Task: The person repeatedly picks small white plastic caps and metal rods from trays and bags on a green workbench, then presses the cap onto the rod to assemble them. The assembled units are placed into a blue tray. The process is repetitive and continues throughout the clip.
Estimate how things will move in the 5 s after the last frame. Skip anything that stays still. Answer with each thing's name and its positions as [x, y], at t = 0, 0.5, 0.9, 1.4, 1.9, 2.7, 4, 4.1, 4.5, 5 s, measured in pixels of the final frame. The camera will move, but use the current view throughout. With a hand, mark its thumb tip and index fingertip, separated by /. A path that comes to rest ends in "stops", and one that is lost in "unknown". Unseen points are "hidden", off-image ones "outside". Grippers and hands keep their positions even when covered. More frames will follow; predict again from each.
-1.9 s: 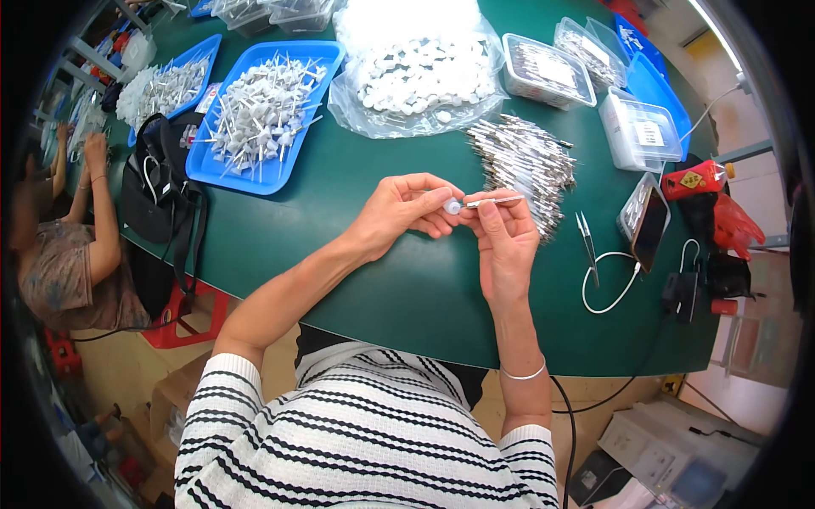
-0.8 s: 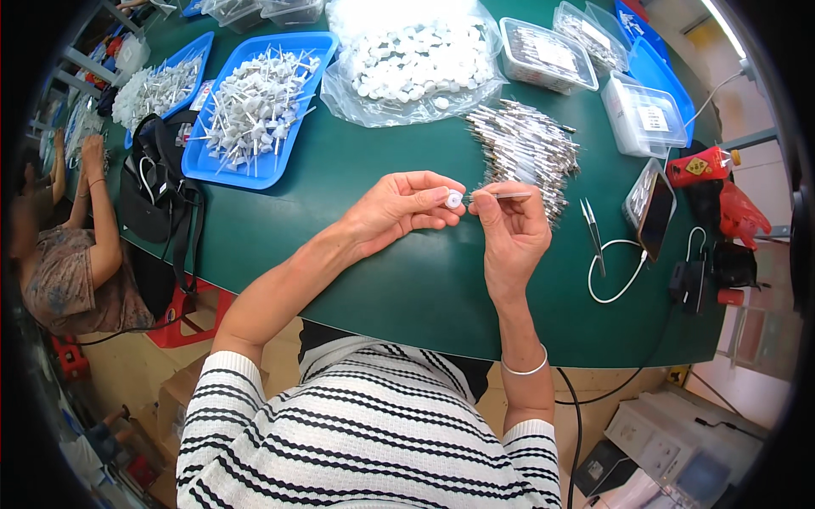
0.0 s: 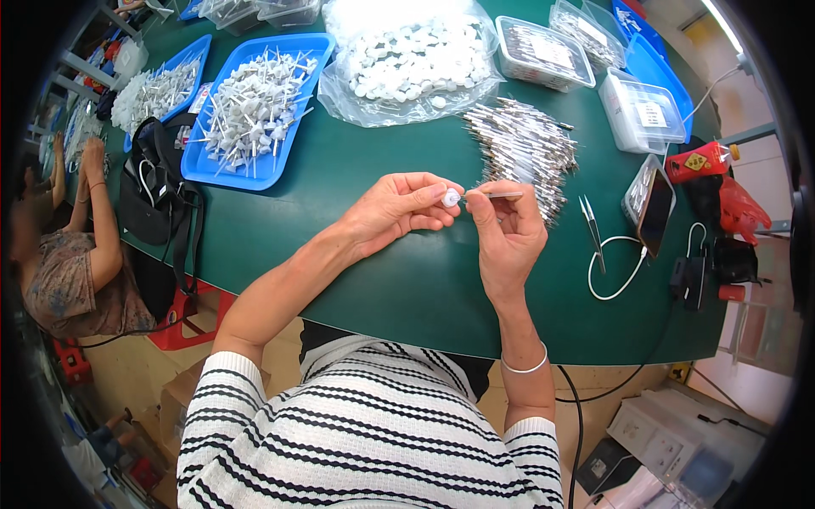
thin white-sleeved metal rod: [494, 195] [489, 196] [487, 198] [483, 199] stops

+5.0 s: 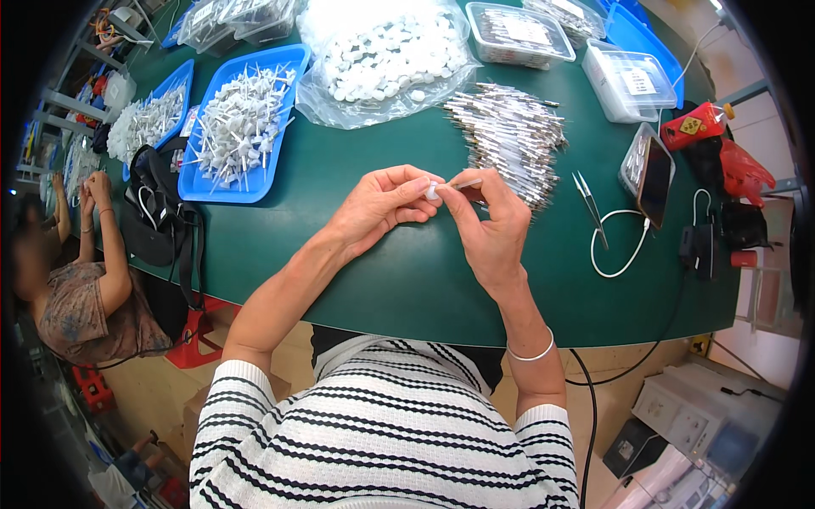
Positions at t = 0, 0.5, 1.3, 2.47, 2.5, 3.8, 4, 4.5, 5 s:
small white plastic cap: [432, 191] [432, 189] [436, 183] [440, 189] [439, 191] [209, 110] hidden hidden hidden
thin white-sleeved metal rod: [461, 185] [458, 182] [453, 191] [454, 191] [453, 193] [196, 103] hidden hidden hidden
thin white-sleeved metal rod: hidden hidden hidden hidden hidden [501, 216] [497, 213] [494, 221] [484, 158]
left hand: [422, 177]/[437, 183] [425, 179]/[436, 179] [427, 189]/[435, 170] [431, 197]/[430, 165] [432, 197]/[429, 165] [211, 115]/[207, 117] [204, 122]/[194, 118] [376, 96]/[378, 90] [422, 183]/[419, 171]
right hand: [444, 189]/[457, 185] [441, 185]/[449, 184] [451, 191]/[454, 198] [443, 196]/[442, 193] [444, 196]/[443, 192] [522, 225]/[525, 217] [515, 225]/[519, 222] [509, 228]/[513, 227] [475, 171]/[477, 156]

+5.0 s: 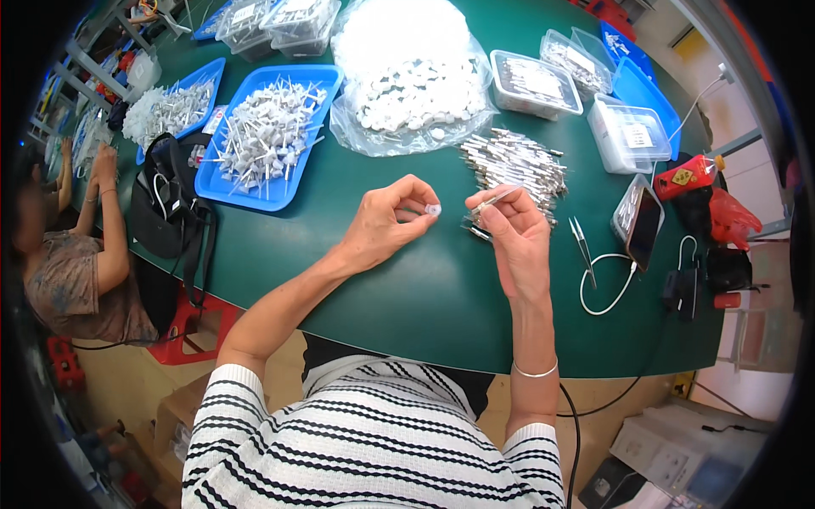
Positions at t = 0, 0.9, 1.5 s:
small white plastic cap: [433, 210] [447, 218] [446, 223]
left hand: [434, 215]/[433, 203] [439, 222]/[449, 209] [437, 218]/[451, 213]
right hand: [487, 209]/[490, 195] [477, 212]/[485, 204] [471, 215]/[484, 212]

